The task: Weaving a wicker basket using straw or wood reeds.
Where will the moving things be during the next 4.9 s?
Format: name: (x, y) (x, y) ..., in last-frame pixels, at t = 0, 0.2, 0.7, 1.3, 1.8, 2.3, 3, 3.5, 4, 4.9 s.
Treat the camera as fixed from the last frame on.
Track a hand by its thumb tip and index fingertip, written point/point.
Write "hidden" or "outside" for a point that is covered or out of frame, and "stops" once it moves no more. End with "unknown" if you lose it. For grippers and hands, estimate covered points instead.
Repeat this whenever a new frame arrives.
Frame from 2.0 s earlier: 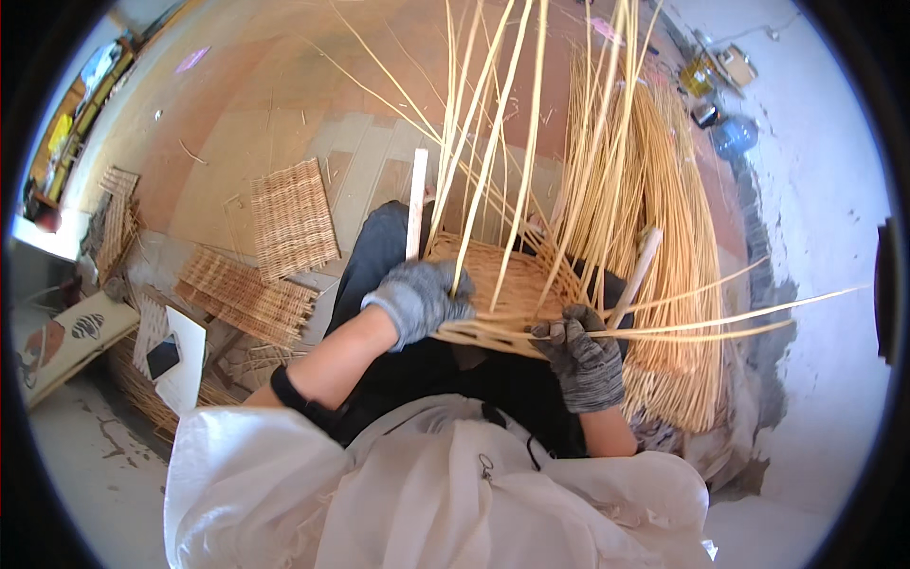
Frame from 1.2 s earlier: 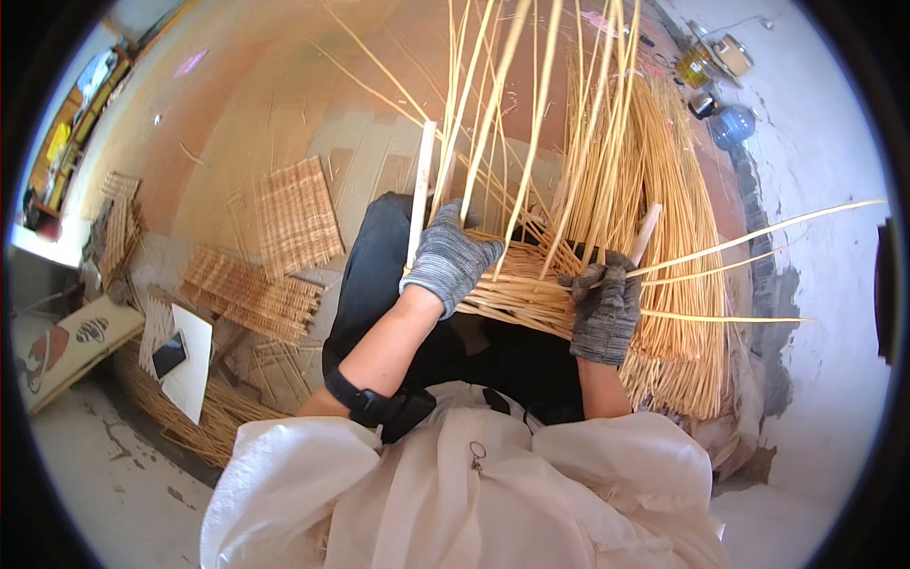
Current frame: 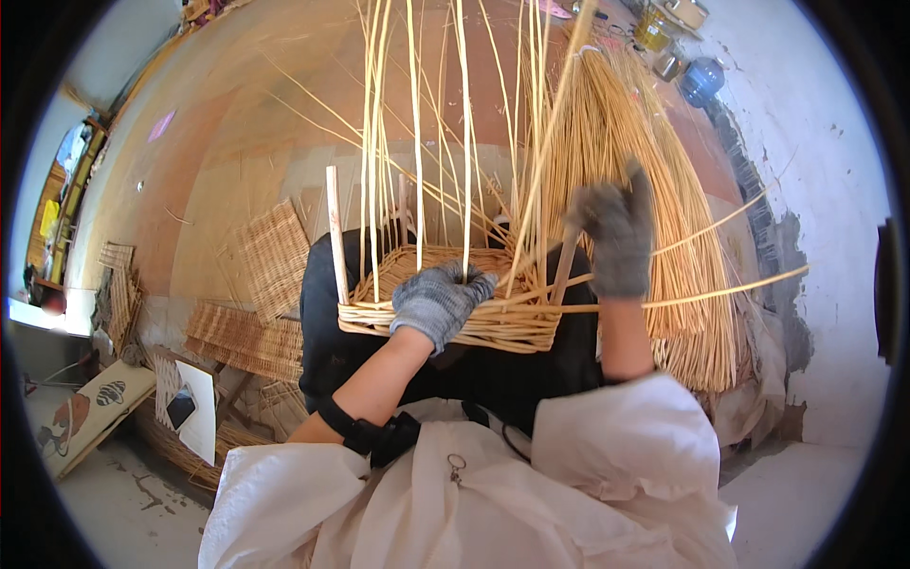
wicker basket in progress: (452, 292) (454, 297) (458, 294) (475, 299) (421, 306) (416, 315) (492, 301) stops
long wicker reed: (682, 299) (717, 295) (705, 291) (710, 302) hidden hidden hidden hidden hidden hidden
long wicker reed: hidden hidden hidden hidden hidden hidden (660, 412) (588, 365) (611, 351) (607, 347)
left hand: (503, 277)/(476, 284) (529, 289)/(478, 283) (518, 322)/(527, 278) (340, 261)/(348, 256) (300, 250)/(310, 247) (307, 271)/(311, 257) (437, 411)/(443, 395) (424, 375)/(421, 359) (385, 357)/(377, 341) (438, 378)/(440, 362)
right hand: (613, 200)/(622, 182) (650, 288)/(650, 285) (550, 337)/(565, 283) (548, 356)/(561, 295) (676, 329)/(678, 325) (667, 324)/(657, 322) (662, 403)/(644, 392) (614, 371)/(594, 371) (560, 361)/(543, 342) (567, 355)/(560, 349)

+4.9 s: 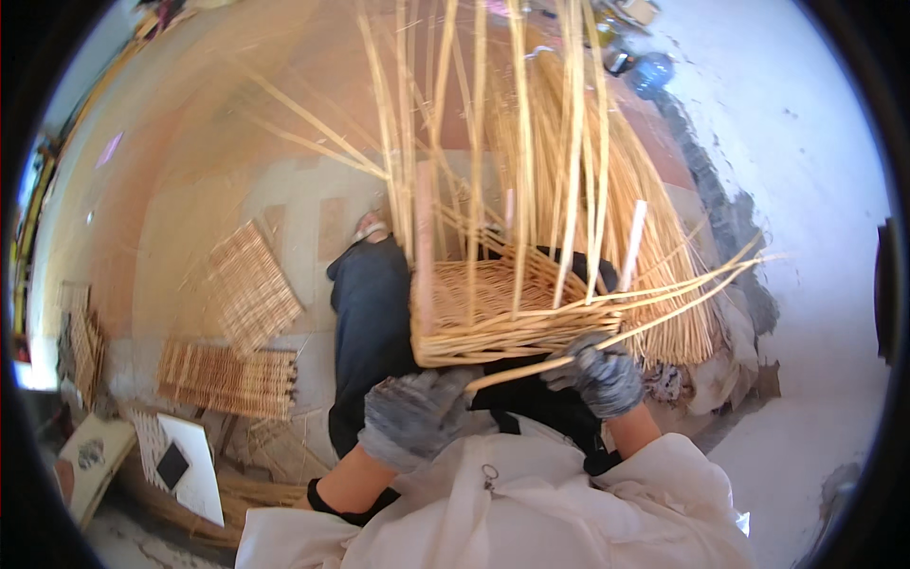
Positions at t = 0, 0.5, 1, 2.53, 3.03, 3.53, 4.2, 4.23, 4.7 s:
wicker basket in progress: (512, 306) (512, 306) (512, 306) (512, 306) (512, 306) (518, 310) (484, 301) stops
long wicker reed: hidden hidden hidden (633, 329) (635, 425) (556, 413) (474, 420) (468, 419) (599, 252)
left hand: (463, 400)/(460, 384) (549, 420)/(540, 400) (518, 407)/(505, 426) (576, 397)/(558, 395) (498, 439)/(511, 411) (491, 382)/(447, 289) (451, 257)/(486, 307) (430, 258)/(477, 305) (420, 279)/(428, 300)
right hand: (584, 352)/(571, 348) (594, 342)/(586, 332) (566, 277)/(568, 274) (632, 370)/(619, 369) (610, 457)/(592, 435) (556, 492)/(548, 458) (483, 516)/(481, 484) (484, 521)/(483, 490) (560, 266)/(541, 301)

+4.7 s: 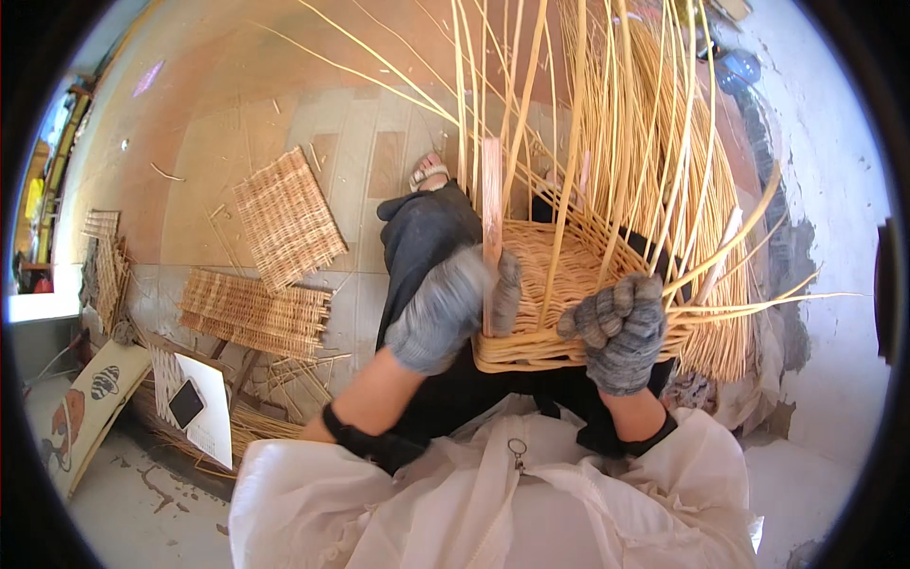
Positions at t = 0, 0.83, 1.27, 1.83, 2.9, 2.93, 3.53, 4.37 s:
wicker basket in progress: (569, 296) (566, 299) (557, 298) (548, 299) (560, 313) (553, 301) (538, 295) (538, 309)
long wicker reed: (697, 270) (552, 218) (562, 119) (582, 129) (763, 273) (765, 270) (586, 105) (781, 284)
left hand: (498, 251)/(499, 273) (517, 315)/(485, 317) (507, 321)/(478, 322) (499, 308)/(470, 309) (479, 247)/(452, 218) (500, 264)/(480, 228) (550, 282)/(513, 295) (617, 271)/(579, 208)
right hand: (652, 271)/(623, 304) (536, 155)/(555, 74) (553, 132)/(570, 109) (609, 33)/(598, 11) (648, 286)/(635, 308) (643, 285)/(631, 307) (577, 136)/(593, 68) (700, 292)/(697, 310)

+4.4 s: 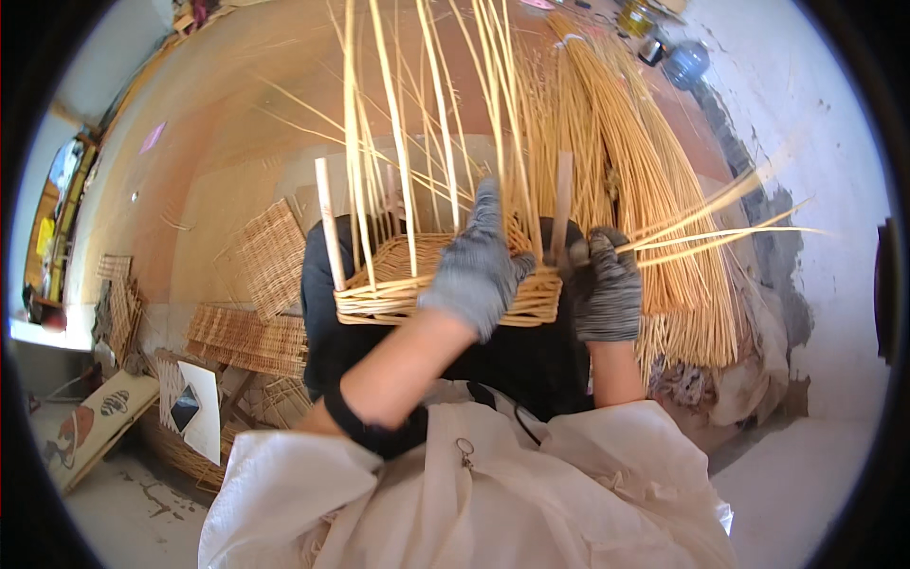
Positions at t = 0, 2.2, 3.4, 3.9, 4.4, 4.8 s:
wicker basket in progress: (444, 280) (450, 279) (455, 245) (161, 6) (327, 101) (390, 149)
long wicker reed: (697, 213) (354, 259) hidden hidden hidden hidden
left hand: (516, 242)/(473, 196) (423, 247)/(422, 278) (403, 307)/(418, 317) (306, 169)/(336, 184) (110, 272)/(139, 245) (195, 201)/(209, 213)
right hand: (608, 246)/(609, 263) (545, 279)/(554, 252) (517, 271)/(516, 209) unknown

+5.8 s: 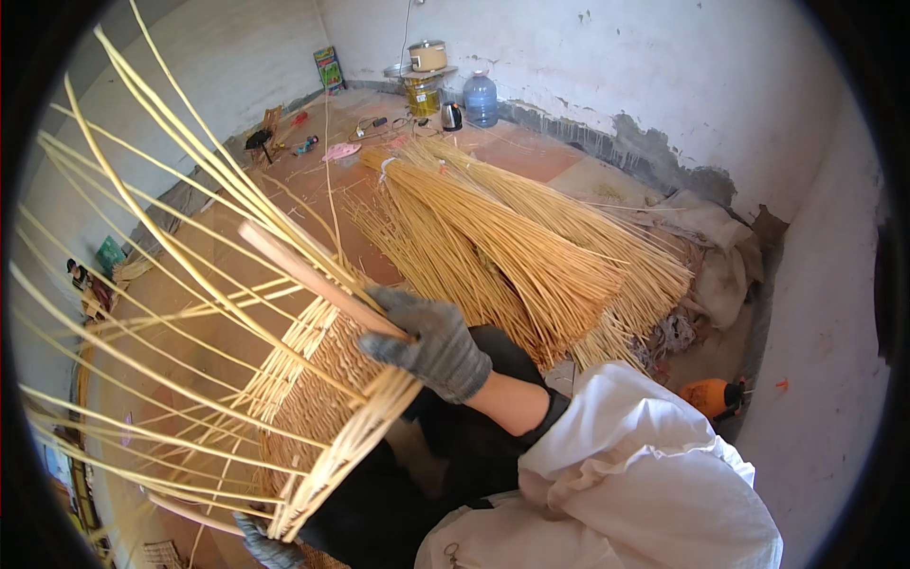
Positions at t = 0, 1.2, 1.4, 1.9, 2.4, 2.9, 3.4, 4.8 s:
wicker basket in progress: (330, 405) (392, 443) (385, 455) (403, 440) (400, 443) (399, 433) stops
left hand: (235, 513)/(240, 495) (447, 444)/(422, 424) (417, 425)/(410, 432) (437, 444)/(414, 430) (505, 477)/(516, 464) (511, 467)/(517, 458) (517, 465)/(521, 455) (400, 453)/(393, 432)
right hand: (366, 347)/(376, 310) (473, 411)/(442, 375) (412, 375)/(411, 381) (584, 315)/(584, 309) (562, 318)/(566, 310) (568, 317)/(584, 314) (613, 287)/(615, 287) (536, 334)/(529, 333)

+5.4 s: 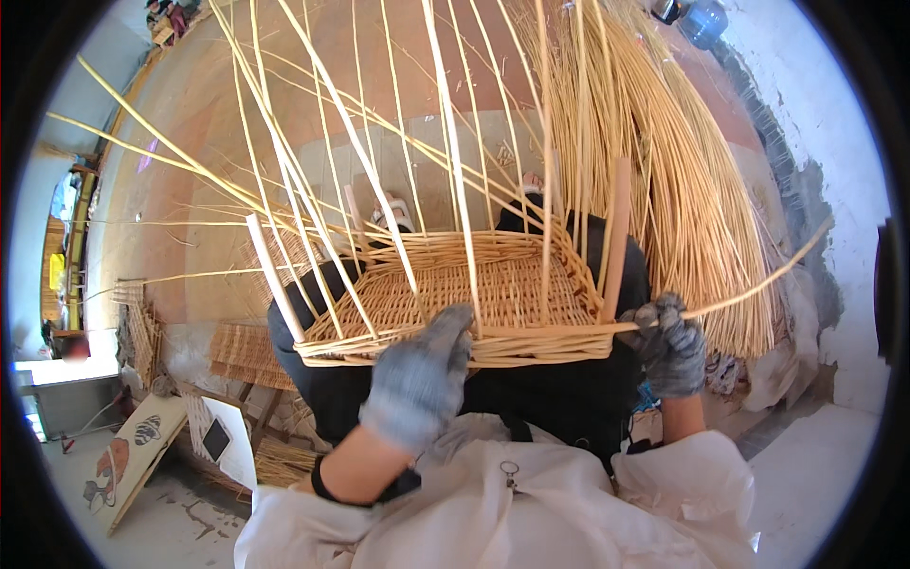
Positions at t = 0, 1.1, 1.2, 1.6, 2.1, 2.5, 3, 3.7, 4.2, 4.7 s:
long wicker reed: (668, 319) (669, 224) (700, 277) (684, 289) (692, 290) (682, 296) (690, 392) (797, 420) (314, 291) (653, 201)
left hand: (460, 334)/(463, 311) (556, 320)/(530, 319) (569, 326)/(540, 320) (532, 360)/(536, 300) (590, 357)/(581, 271) (581, 357)/(581, 280) (593, 356)/(599, 286) (744, 440)/(747, 415) (362, 274)/(345, 279) (689, 204)/(677, 188)
right hand: (665, 302)/(655, 289) (689, 177)/(679, 175) (720, 256)/(716, 254) (585, 347)/(598, 281) (591, 242)/(582, 232) (707, 294)/(685, 293) (653, 359)/(648, 351) (584, 279)/(593, 271) (567, 320)/(586, 282) (568, 293)/(577, 286)

